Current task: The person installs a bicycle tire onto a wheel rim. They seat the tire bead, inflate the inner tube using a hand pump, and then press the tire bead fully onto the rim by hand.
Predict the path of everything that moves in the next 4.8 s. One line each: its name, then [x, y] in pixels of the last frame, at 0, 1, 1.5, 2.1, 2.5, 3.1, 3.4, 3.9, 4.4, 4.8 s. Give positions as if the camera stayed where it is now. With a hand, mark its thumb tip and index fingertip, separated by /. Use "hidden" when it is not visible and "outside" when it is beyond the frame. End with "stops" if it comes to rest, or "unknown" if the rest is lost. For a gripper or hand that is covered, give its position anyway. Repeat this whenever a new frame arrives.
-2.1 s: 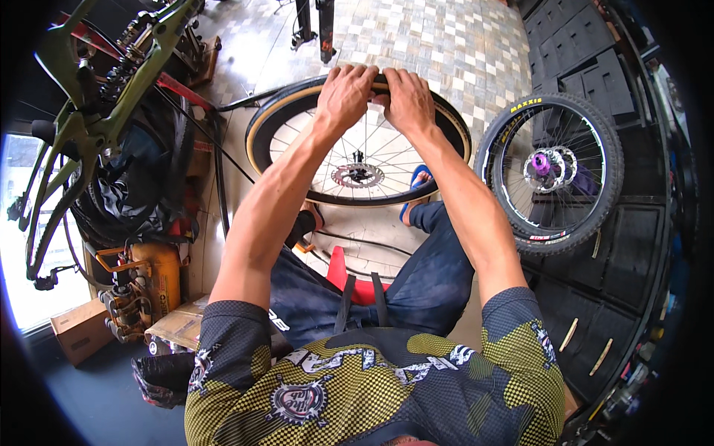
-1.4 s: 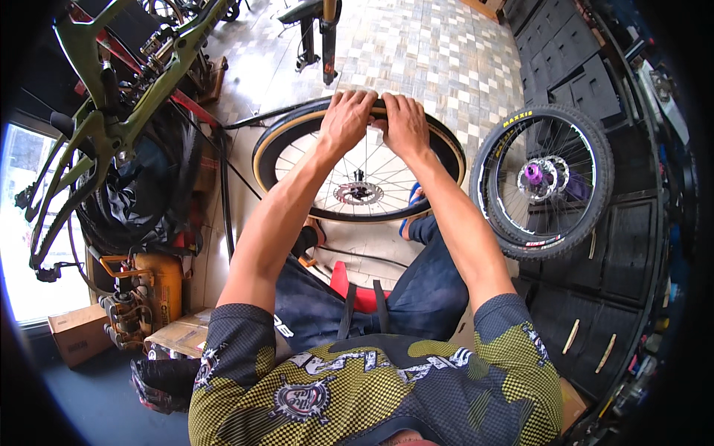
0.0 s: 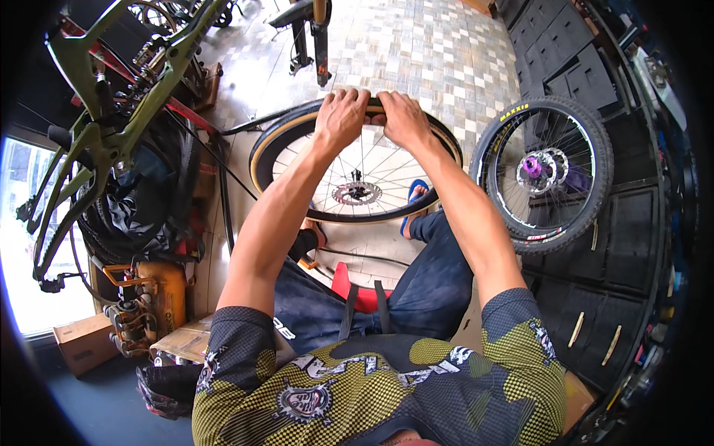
black road wheel with tan-wall tire: [357, 182] [356, 197] [352, 183] [364, 203] [373, 208] [369, 191] [362, 189] [357, 183] stops
left hand: [363, 114]/[364, 95] [362, 136]/[365, 117] [333, 159]/[349, 148] [354, 180]/[342, 172] [349, 163]/[339, 162] [364, 131]/[349, 117] [355, 130]/[334, 120] [355, 118]/[330, 117] [335, 112]/[328, 120] [344, 98]/[336, 118]
right hand: [379, 117]/[381, 100] [375, 139]/[378, 115] [343, 190]/[360, 161] [362, 187]/[360, 167] [386, 146]/[394, 120] [381, 126]/[394, 117] [366, 126]/[378, 120] [363, 114]/[376, 109] [358, 112]/[372, 118] [360, 98]/[372, 119]

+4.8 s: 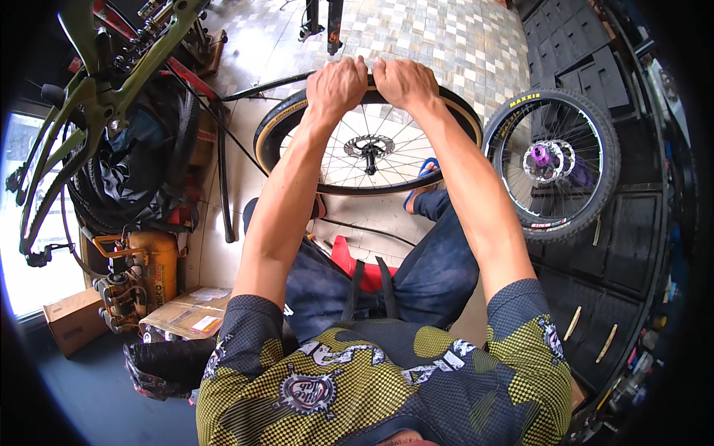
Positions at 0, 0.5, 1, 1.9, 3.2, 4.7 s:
black road wheel with tan-wall tire: [369, 146] [366, 141] [363, 142] [363, 136] [396, 124] [375, 156]
left hand: [362, 59]/[350, 79] [359, 54]/[352, 66] [324, 43]/[328, 67] [345, 45]/[337, 60] [267, 14]/[254, 50] [157, 127]/[181, 120]
right hand: [378, 60]/[388, 83] [378, 52]/[386, 67] [363, 52]/[383, 71] [365, 43]/[372, 56] [406, 93]/[413, 103] [379, 161]/[391, 169]

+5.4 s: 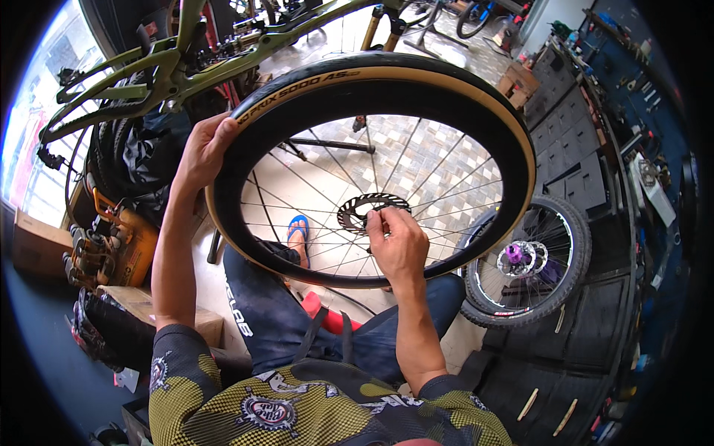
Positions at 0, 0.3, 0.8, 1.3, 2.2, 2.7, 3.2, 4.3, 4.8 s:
black road wheel with tan-wall tire: [373, 204] [370, 205] [362, 209] [387, 224] [385, 234] [385, 228] [382, 228] [379, 221] [381, 199]
left hand: [232, 119]/[243, 132] [238, 118]/[248, 130] [209, 114]/[246, 132] [363, 291]/[371, 272] [381, 309]/[393, 284] [385, 316]/[404, 299] [383, 316]/[402, 303] [355, 250]/[349, 244] [378, 234]/[371, 187]
right hand: [373, 215]/[380, 222] [375, 215]/[382, 223] [379, 212]/[386, 221] [425, 221]/[418, 220] [425, 244]/[401, 246] [442, 250]/[405, 247] [443, 249]/[406, 245] [453, 244]/[418, 238] [371, 186]/[376, 185]

